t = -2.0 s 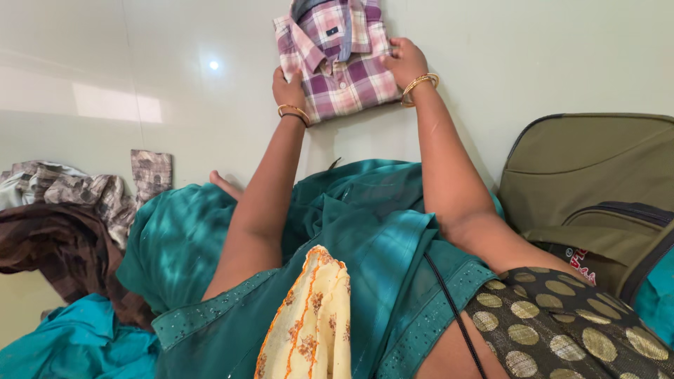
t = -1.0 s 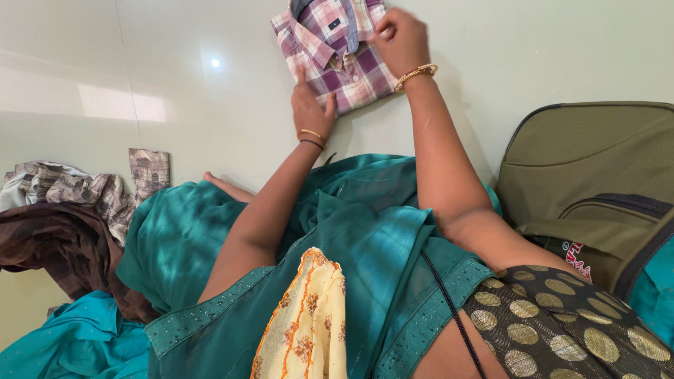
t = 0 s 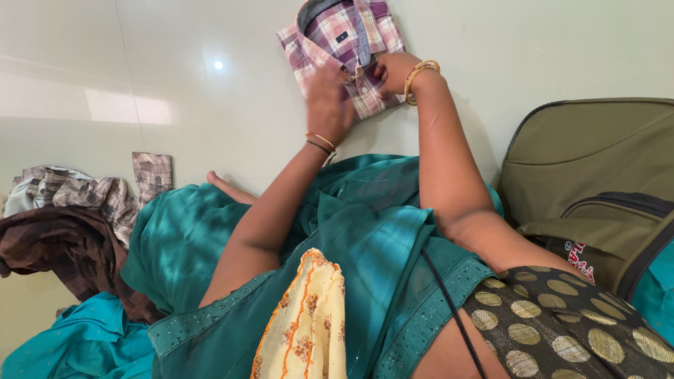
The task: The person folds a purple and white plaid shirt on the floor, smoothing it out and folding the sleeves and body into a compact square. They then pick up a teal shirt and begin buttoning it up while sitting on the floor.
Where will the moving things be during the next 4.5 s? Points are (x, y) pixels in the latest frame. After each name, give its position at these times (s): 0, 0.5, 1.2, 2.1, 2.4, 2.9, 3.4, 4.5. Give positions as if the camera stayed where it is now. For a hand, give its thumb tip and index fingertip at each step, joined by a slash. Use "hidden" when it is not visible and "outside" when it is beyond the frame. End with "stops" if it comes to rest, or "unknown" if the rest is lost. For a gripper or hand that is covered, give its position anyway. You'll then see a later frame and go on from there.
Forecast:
left hand: (349, 98)/(336, 73) (374, 114)/(376, 76) (361, 130)/(371, 98) (351, 128)/(367, 101) (343, 118)/(333, 95) (324, 74)/(299, 58) (288, 52)/(274, 15) (314, 54)/(303, 47)
right hand: (382, 96)/(381, 76) (385, 70)/(379, 55) (400, 56)/(388, 35) (365, 42)/(367, 36) (352, 96)/(352, 79) (355, 100)/(346, 76) (351, 101)/(347, 81) (373, 59)/(388, 52)

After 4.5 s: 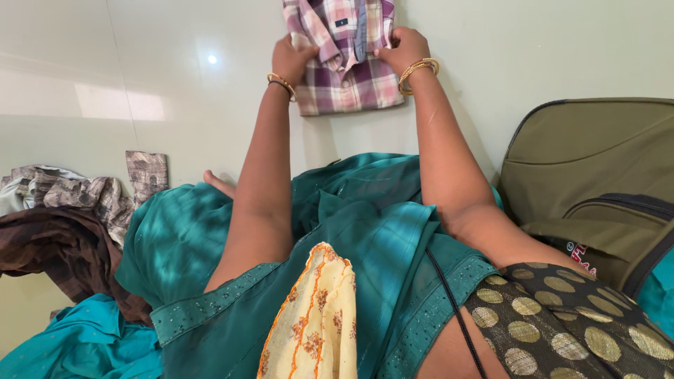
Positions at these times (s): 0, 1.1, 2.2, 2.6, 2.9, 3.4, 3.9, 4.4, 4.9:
purple and white plaid shirt: (344, 51) (348, 49) (354, 31) (346, 49) (339, 56) (345, 94) (342, 95) (337, 78) (342, 73)
left hand: (316, 48)/(306, 42) (307, 54)/(304, 47) (315, 32)/(282, 8) (326, 68)/(314, 38) (359, 111)/(356, 79) (336, 127)/(336, 102) (298, 73)/(288, 63) (279, 55)/(272, 42) (297, 56)/(298, 50)
right hand: (377, 53)/(392, 47) (393, 28)/(396, 21) (395, 39)/(418, 5) (384, 66)/(393, 27) (380, 71)/(389, 30) (382, 42)/(380, 36) (378, 62)/(382, 46) (383, 25)/(387, 20) (377, 55)/(394, 55)

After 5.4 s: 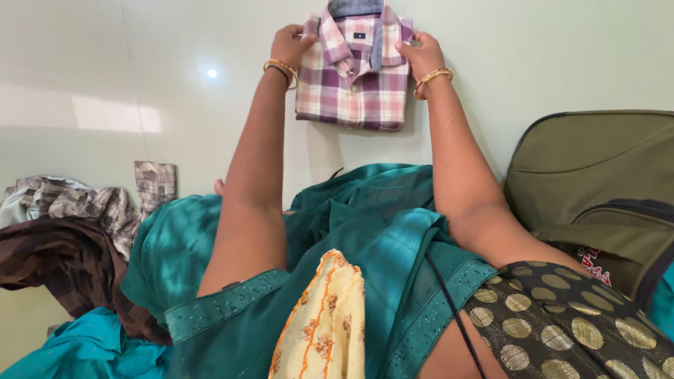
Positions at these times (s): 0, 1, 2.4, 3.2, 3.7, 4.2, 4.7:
purple and white plaid shirt: (354, 69) (356, 73) (355, 80) (358, 88) (360, 85) stops
left hand: (311, 34)/(306, 31) (317, 119)/(297, 117) (363, 135)/(369, 129) (329, 130)/(318, 104) (333, 141)/(319, 111) (337, 138)/(320, 113) (337, 138)/(324, 111)
right hand: (396, 43)/(401, 32) (401, 60)/(421, 35) (346, 93)/(351, 56) (351, 100)/(353, 66) (314, 128)/(305, 97) (297, 101)/(302, 62) (281, 54)/(299, 18)

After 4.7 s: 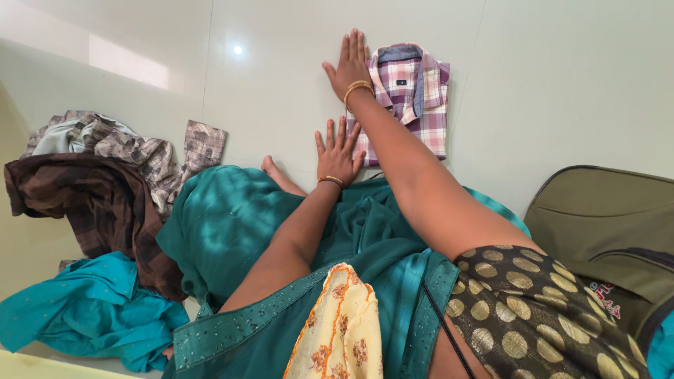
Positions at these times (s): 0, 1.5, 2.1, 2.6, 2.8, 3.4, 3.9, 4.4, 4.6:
purple and white plaid shirt: (398, 107) (382, 95) (380, 95) (378, 98) (379, 96) (380, 95) (384, 92) stops
left hand: (363, 152)/(357, 123) (370, 153)/(378, 130) (371, 152)/(380, 129) (372, 154)/(378, 130) (372, 153)/(378, 129) (366, 151)/(358, 120) (362, 120)/(349, 90) (352, 72)/(343, 43) (347, 69)/(338, 40)
right hand: (324, 62)/(348, 32) (382, 138)/(392, 111) (411, 82)/(422, 51) (436, 59)/(463, 35) (413, 106)/(416, 104) (365, 148)/(360, 115) (365, 145)/(363, 117) (364, 146)/(361, 120) (365, 147)/(359, 123)

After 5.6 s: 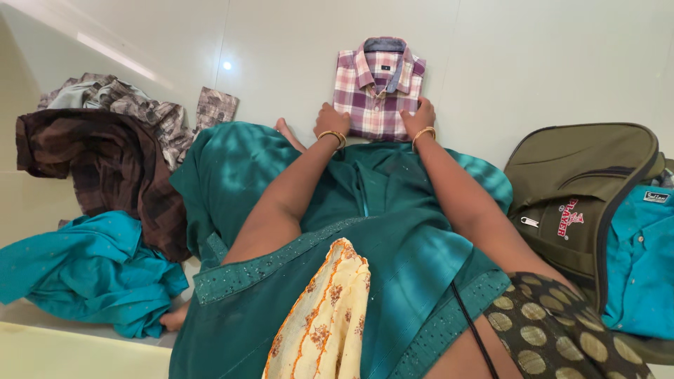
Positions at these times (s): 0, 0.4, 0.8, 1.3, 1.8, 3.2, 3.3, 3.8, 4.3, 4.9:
purple and white plaid shirt: (378, 93) (383, 108) (403, 93) (462, 107) outside (653, 222) (631, 226) stops
teal dotted shirt: (95, 270) (95, 270) (95, 270) (95, 270) (95, 270) (95, 270) (95, 270) (76, 279) (37, 255) (267, 142)
left hand: (346, 115)/(329, 111) (359, 118)/(348, 105) (397, 152)/(397, 116) (385, 271)/(419, 263) (387, 276)/(407, 278) (185, 146)/(176, 135) (145, 180)/(116, 175) (80, 269)/(74, 273) (5, 193)/outside (367, 182)/(370, 139)
right hand: (403, 109)/(420, 94) (402, 113)/(417, 104) (389, 106)/(402, 107) (463, 116)/(468, 116) (617, 221)/(649, 222) (599, 209)/(627, 196) (617, 184)/(644, 172) (398, 125)/(399, 114) (378, 145)/(376, 140) (396, 130)/(393, 111)

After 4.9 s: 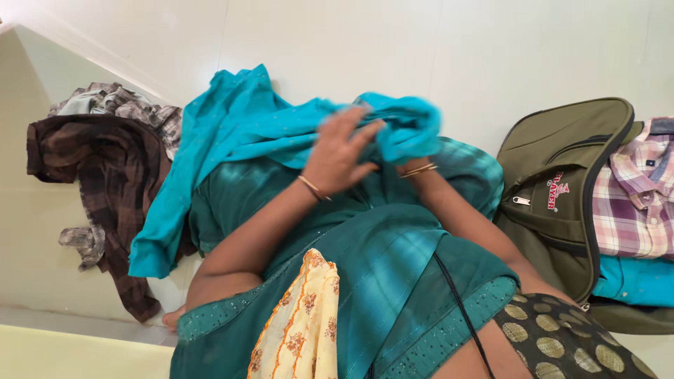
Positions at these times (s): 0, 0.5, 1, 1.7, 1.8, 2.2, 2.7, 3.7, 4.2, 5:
teal dotted shirt: (274, 128) (407, 82) (485, 5) (393, 38) (393, 38) (390, 42) (393, 33) (394, 3) (388, 16) (391, 59)
left hand: (373, 167)/(375, 121) (287, 105)/(291, 97) unknown
right hand: (402, 116)/(398, 97) (548, 27)/(544, 8) (573, 18)/(564, 1) (425, 75)/(438, 55) (402, 91)/(411, 66) (398, 118)/(395, 91) (378, 95)/(383, 75) (350, 76)/(357, 68) (361, 79)/(367, 45) (353, 124)/(340, 116)

